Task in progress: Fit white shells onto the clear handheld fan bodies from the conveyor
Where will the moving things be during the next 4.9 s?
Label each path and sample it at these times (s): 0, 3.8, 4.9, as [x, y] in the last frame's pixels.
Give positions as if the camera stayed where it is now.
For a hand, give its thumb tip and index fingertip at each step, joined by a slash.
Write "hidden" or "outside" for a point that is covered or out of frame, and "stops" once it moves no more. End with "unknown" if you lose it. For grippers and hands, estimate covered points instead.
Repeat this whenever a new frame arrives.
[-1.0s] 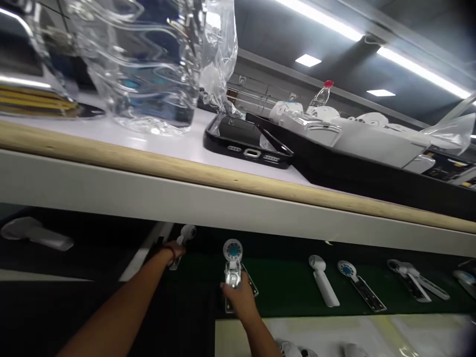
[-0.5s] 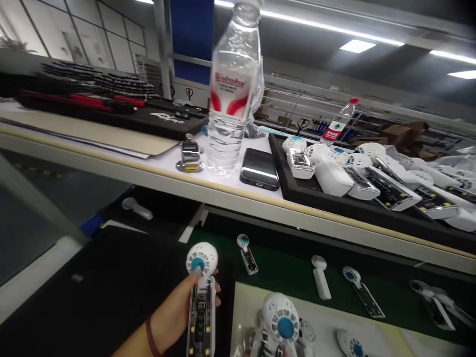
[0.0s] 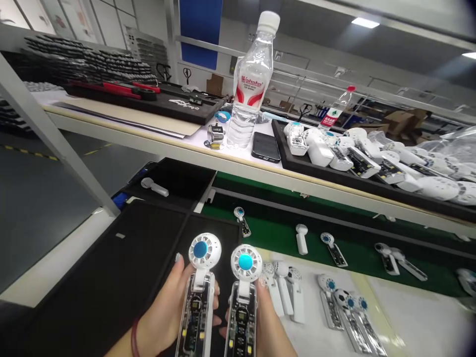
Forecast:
white handheld fan with clear body: [199, 296] [129, 222] [129, 222]
white handheld fan with clear body: [242, 302] [147, 227] [147, 227]
white handheld fan with clear body: [242, 221] [185, 280] [118, 342]
white handheld fan with clear body: [301, 238] [229, 286] hidden
left hand: [186, 256]/[212, 279] [183, 254]/[197, 279] [130, 298]/[148, 309]
right hand: [259, 273]/[228, 284] [237, 281]/[219, 294] unknown

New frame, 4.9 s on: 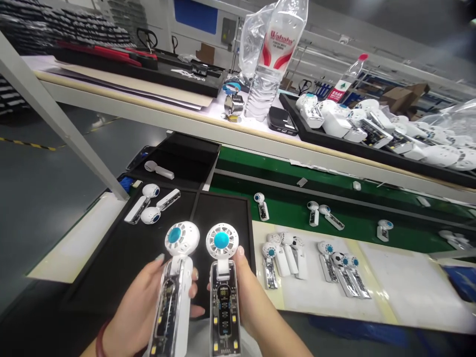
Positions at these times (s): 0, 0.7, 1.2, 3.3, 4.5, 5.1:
white handheld fan with clear body: [174, 290] [205, 239] [203, 212] [203, 207] stops
white handheld fan with clear body: hidden [239, 248] [225, 217] [215, 211] stops
white handheld fan with clear body: [261, 206] [261, 206] [261, 206] [286, 206] [305, 221] [243, 213]
white handheld fan with clear body: [313, 212] [313, 212] [313, 212] hidden [330, 230] [269, 221]
left hand: [173, 259]/[192, 265] [200, 220]/[217, 221] [209, 211]/[207, 210] [262, 204]/[272, 209] [277, 213]/[294, 218] [241, 214]/[236, 208]

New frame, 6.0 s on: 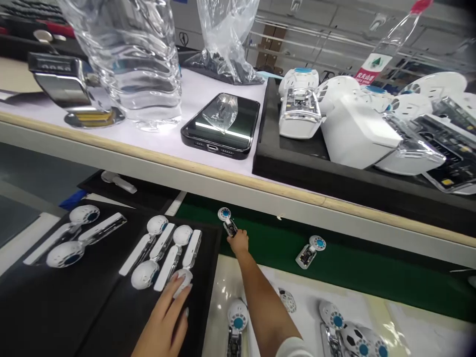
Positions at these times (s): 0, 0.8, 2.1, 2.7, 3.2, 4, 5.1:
white handheld fan with clear body: [229, 224] [248, 344] hidden hidden outside [92, 341] [92, 341]
white handheld fan with clear body: [310, 252] [296, 246] hidden hidden outside [115, 346] [115, 346]
white handheld fan with clear body: [236, 329] [236, 329] [236, 329] [236, 329] [236, 329] [236, 325] outside
white handheld fan with clear body: [258, 321] [258, 321] [258, 321] [258, 321] [258, 321] [249, 303] [255, 338]
left hand: [184, 313]/[194, 284] [211, 283]/[237, 306] outside unknown
right hand: [230, 233]/[236, 229] [290, 241]/[296, 243] outside unknown

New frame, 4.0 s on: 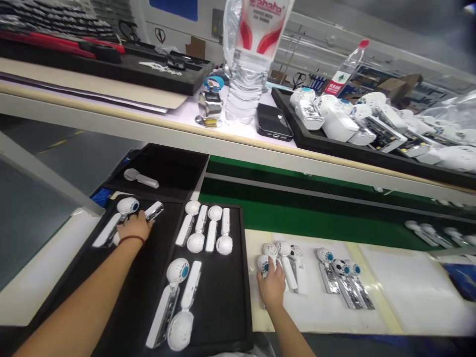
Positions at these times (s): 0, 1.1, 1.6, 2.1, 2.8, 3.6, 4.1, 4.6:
white handheld fan with clear body: [141, 221] [131, 225] [131, 225] [131, 225] [131, 225] [131, 225] [133, 217] [130, 234]
white handheld fan with clear body: [264, 273] [271, 286] [267, 295] [254, 322] [208, 322] [149, 219] [146, 225] [143, 224]
white handheld fan with clear body: [271, 256] [285, 268] [318, 291] [294, 324] [252, 307] [173, 227] [161, 231] [158, 232]
left hand: [154, 216]/[144, 214] [278, 307]/[271, 267] [276, 277]/[291, 287] [248, 282]/[278, 303] [199, 301]/[218, 281] [154, 223]/[151, 222] [140, 226]/[141, 221] [119, 224]/[115, 214]
right hand: [260, 271]/[268, 258] [279, 275]/[279, 262] [353, 302]/[322, 261] [309, 276]/[283, 304] [265, 246]/[234, 273] [167, 230]/[155, 233] [154, 233]/[154, 235] [154, 234]/[154, 236]

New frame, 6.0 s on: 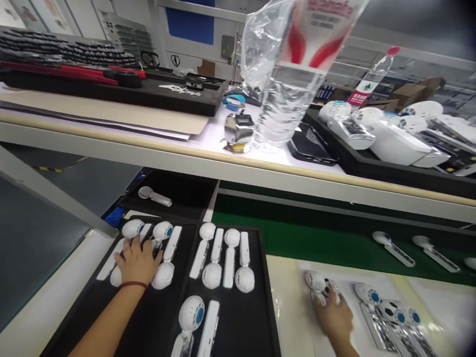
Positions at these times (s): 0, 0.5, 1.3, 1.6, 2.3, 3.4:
white handheld fan with clear body: [317, 288] [317, 288] [310, 295] [344, 312] outside outside
handheld fan with soccer-ball head: [332, 296] [325, 300] [328, 319] [322, 335] outside outside
left hand: [160, 251]/[152, 244] [204, 251]/[196, 240] [316, 299]/[308, 293] [348, 297]/[332, 294] [344, 346]/outside outside
right hand: [318, 292]/[331, 286] [320, 306]/[338, 292] [350, 338]/[342, 321] outside/[329, 326] [373, 330]/outside outside/[180, 356]

